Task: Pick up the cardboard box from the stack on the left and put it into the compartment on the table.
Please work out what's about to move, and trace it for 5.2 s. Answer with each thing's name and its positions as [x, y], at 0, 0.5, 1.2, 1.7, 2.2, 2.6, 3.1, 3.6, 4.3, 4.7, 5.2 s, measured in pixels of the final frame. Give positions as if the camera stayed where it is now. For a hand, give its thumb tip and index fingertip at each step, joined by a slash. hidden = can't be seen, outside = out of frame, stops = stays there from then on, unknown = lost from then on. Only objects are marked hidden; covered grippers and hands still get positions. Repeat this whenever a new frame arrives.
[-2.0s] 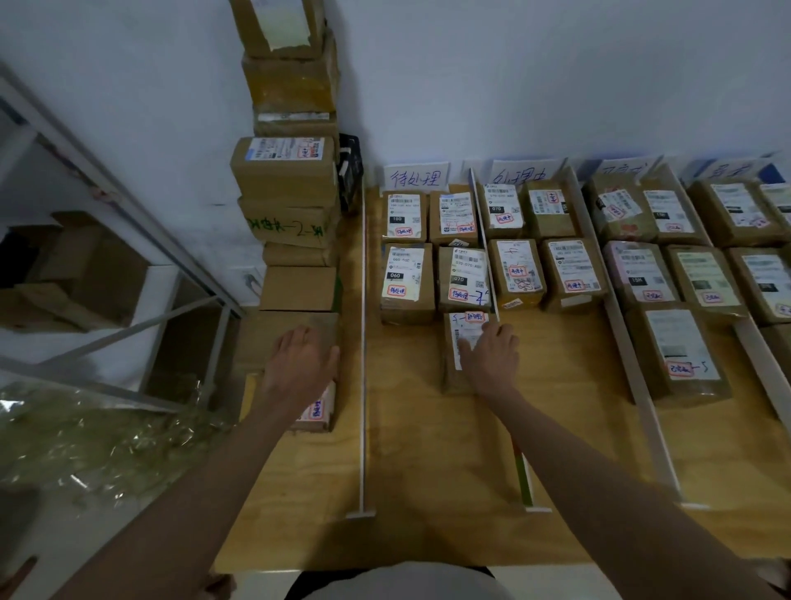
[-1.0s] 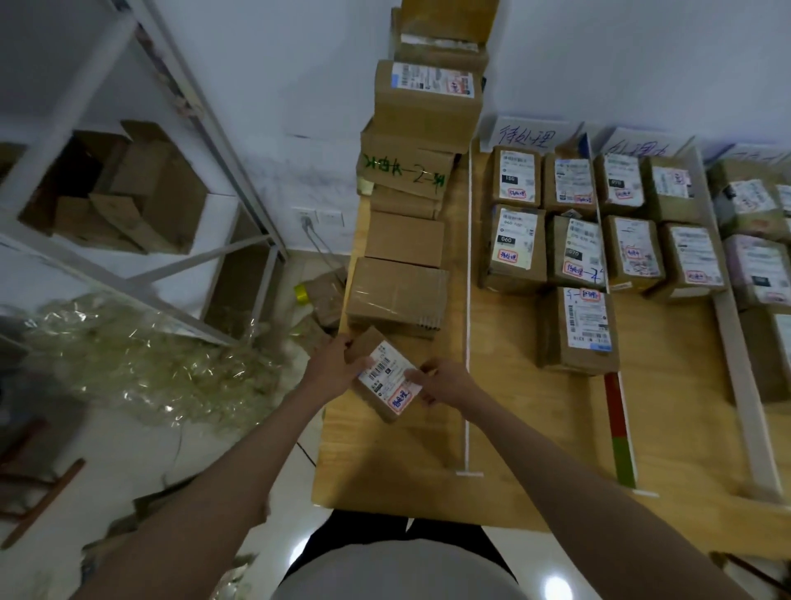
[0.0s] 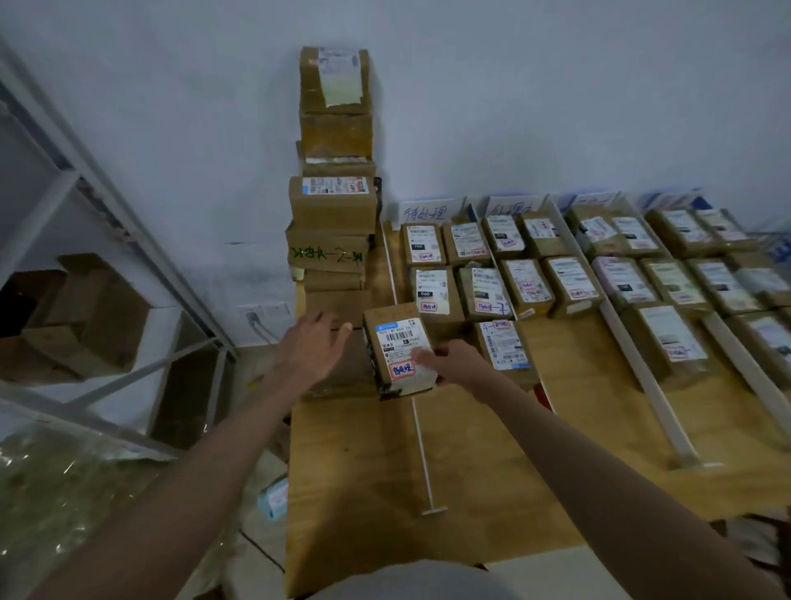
small cardboard box with blue-and-white label: [400, 350] [453, 358] [437, 361] [443, 359] [453, 356] stops
long cardboard box with blue-and-white label: [334, 200] [334, 200] [334, 200] [334, 200] [334, 200] [334, 200] [334, 200] [333, 200] [329, 202] [345, 240] [435, 258]
left hand: [349, 321]/[338, 320] [397, 338]/[383, 341] [388, 351]/[372, 346] [453, 386]/[442, 359] [461, 380]/[448, 354] [427, 343]/[415, 327] [322, 259]/[302, 247] [302, 188]/[281, 193] [301, 177]/[282, 178] [325, 202]/[318, 205] [388, 224]/[374, 219]
right hand: [411, 351]/[418, 364] [464, 354]/[478, 375] [450, 362]/[457, 369] [508, 371]/[519, 344] [504, 375]/[513, 341] [484, 341]/[491, 315] [411, 251]/[420, 240] [370, 183]/[384, 191] [347, 218]/[368, 200] [369, 243]/[370, 252] [455, 262]/[459, 278]

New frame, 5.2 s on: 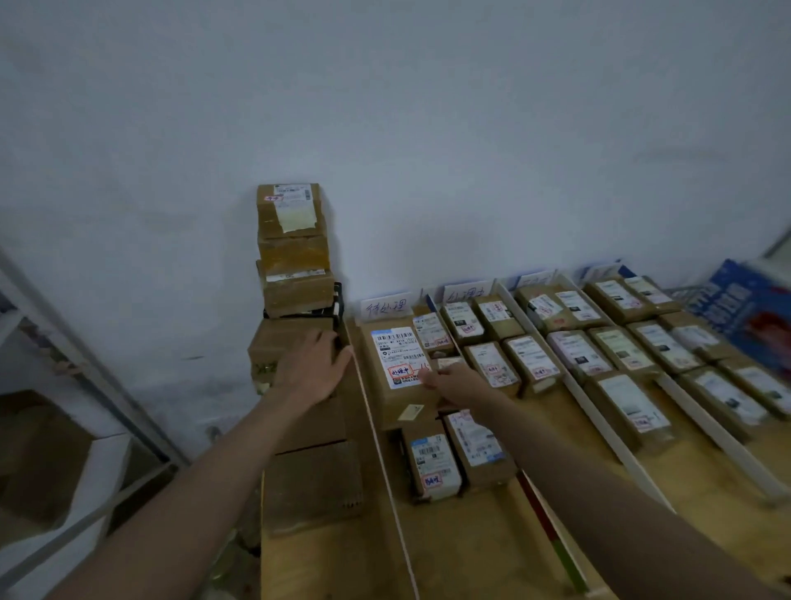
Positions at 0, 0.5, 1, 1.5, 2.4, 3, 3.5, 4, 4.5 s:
long cardboard box with blue-and-white label: [400, 369] [523, 404] [592, 439] [561, 433] [519, 413] stops
left hand: [351, 343]/[336, 337] [455, 389]/[435, 372] [536, 441]/[509, 423] [516, 434]/[493, 426] [492, 422]/[472, 416] [496, 433]/[469, 420] [412, 449]/[387, 447] [274, 334]/[254, 322] [267, 201]/[247, 206]
right hand: [420, 372]/[425, 385] [547, 413]/[548, 421] [619, 446]/[621, 458] [586, 441]/[586, 448] [539, 421]/[539, 430] [564, 408]/[558, 382] [501, 407]/[493, 376] [368, 311]/[373, 294] [317, 198]/[332, 212]

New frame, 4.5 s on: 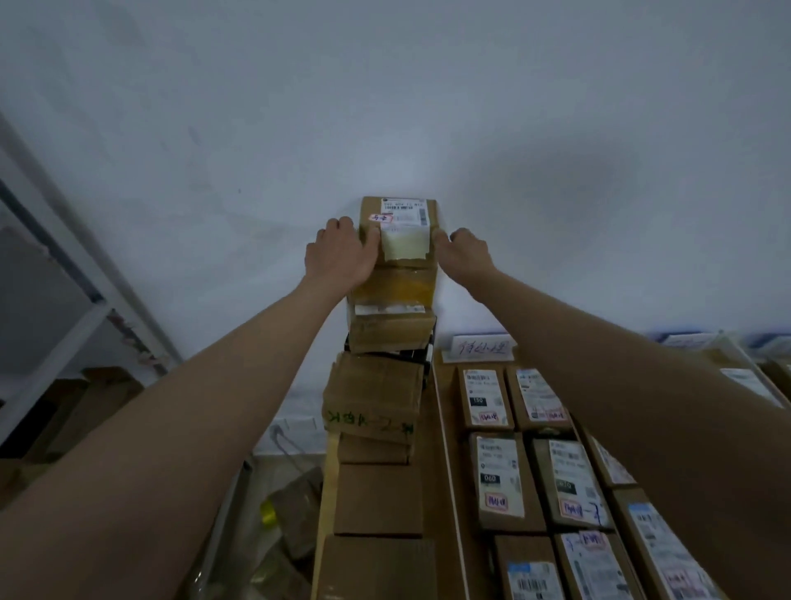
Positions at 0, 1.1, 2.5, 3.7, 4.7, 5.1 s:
small cardboard box with white and pale yellow label: [399, 230] [464, 397] outside outside outside outside
left hand: [374, 225]/[348, 225] [445, 367]/[438, 358] outside outside outside outside
right hand: [438, 227]/[450, 242] [492, 395]/[487, 403] outside outside outside outside

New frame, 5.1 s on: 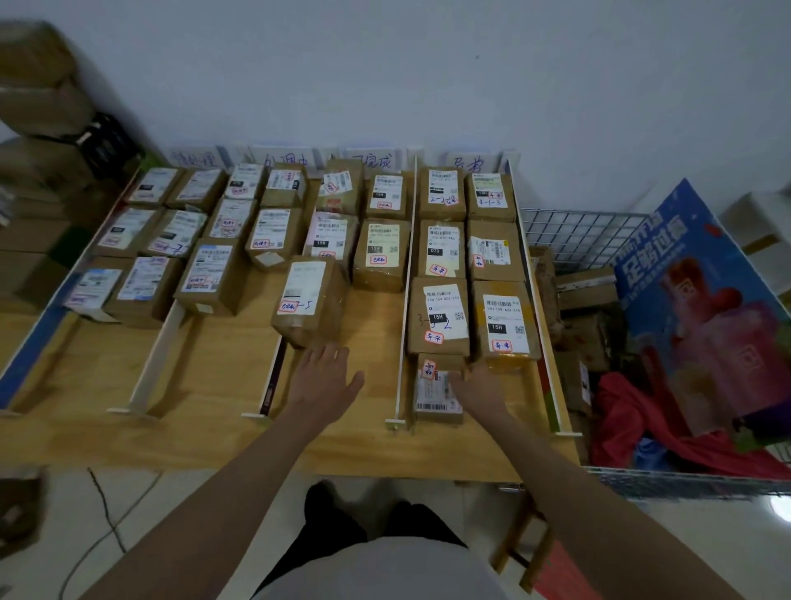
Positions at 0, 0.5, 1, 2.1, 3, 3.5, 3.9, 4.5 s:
taped cardboard box with 070 label: [27, 278] [27, 278] [27, 278] [27, 278] [17, 293] outside outside outside
left hand: [362, 369]/[345, 352] [215, 315]/[197, 301] outside outside outside outside outside outside
right hand: [450, 374]/[460, 380] [305, 277]/[315, 245] [90, 340]/[104, 305] outside/[14, 256] outside/[35, 272] outside outside outside

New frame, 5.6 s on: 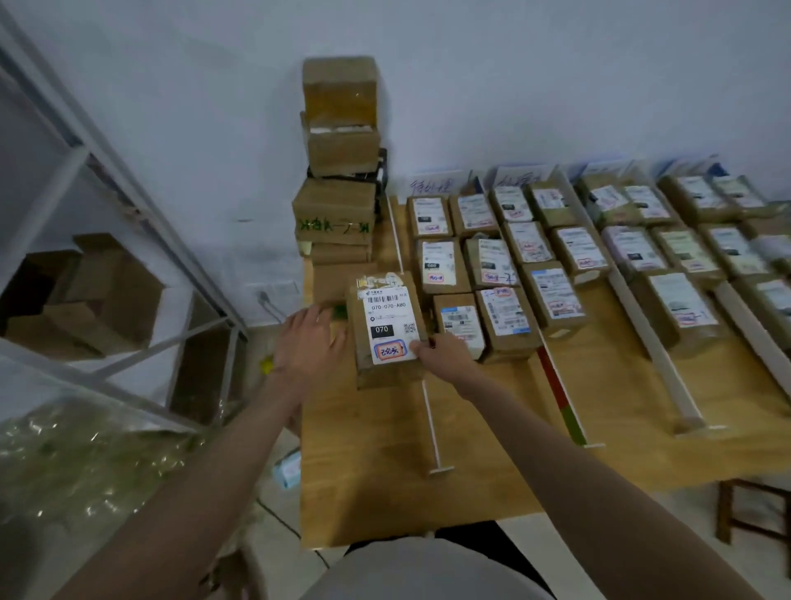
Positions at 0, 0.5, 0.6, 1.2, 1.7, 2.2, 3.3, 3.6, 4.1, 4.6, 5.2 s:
taped cardboard box with 070 label: [387, 328] [556, 315] [594, 322] outside outside [728, 315] stops
left hand: [341, 327]/[330, 312] [495, 319]/[479, 304] [527, 327]/[509, 311] [734, 361]/[697, 348] [738, 317]/[707, 305] [704, 312]/[687, 303] [716, 379]/[675, 358] [663, 424]/[619, 400] [495, 413]/[458, 392] [361, 370]/[334, 352] [324, 295]/[307, 289]
right hand: [413, 341]/[418, 353] [582, 335]/[576, 349] [621, 343]/[618, 359] outside outside [759, 329]/[756, 340] outside [770, 387]/[745, 358] [594, 367]/[583, 335] [462, 340]/[464, 315] [384, 286]/[392, 283]

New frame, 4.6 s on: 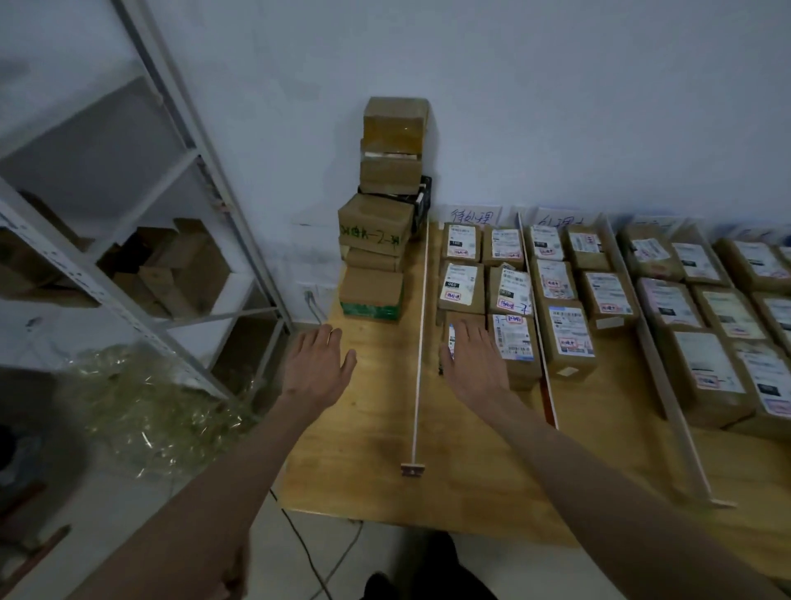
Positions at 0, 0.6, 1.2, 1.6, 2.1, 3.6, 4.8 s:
cardboard box with green side: [371, 292] [371, 292] [369, 307] [363, 333] [352, 331] [585, 376] outside
left hand: [352, 349]/[337, 332] [345, 289]/[334, 282] [349, 313]/[338, 304] [348, 309]/[338, 317] [330, 315]/[325, 303] [530, 373]/[508, 354] outside
right hand: [447, 342]/[456, 321] [398, 291]/[408, 290] [388, 314]/[398, 300] [398, 341]/[398, 319] [378, 311]/[380, 322] [619, 398]/[615, 418] outside

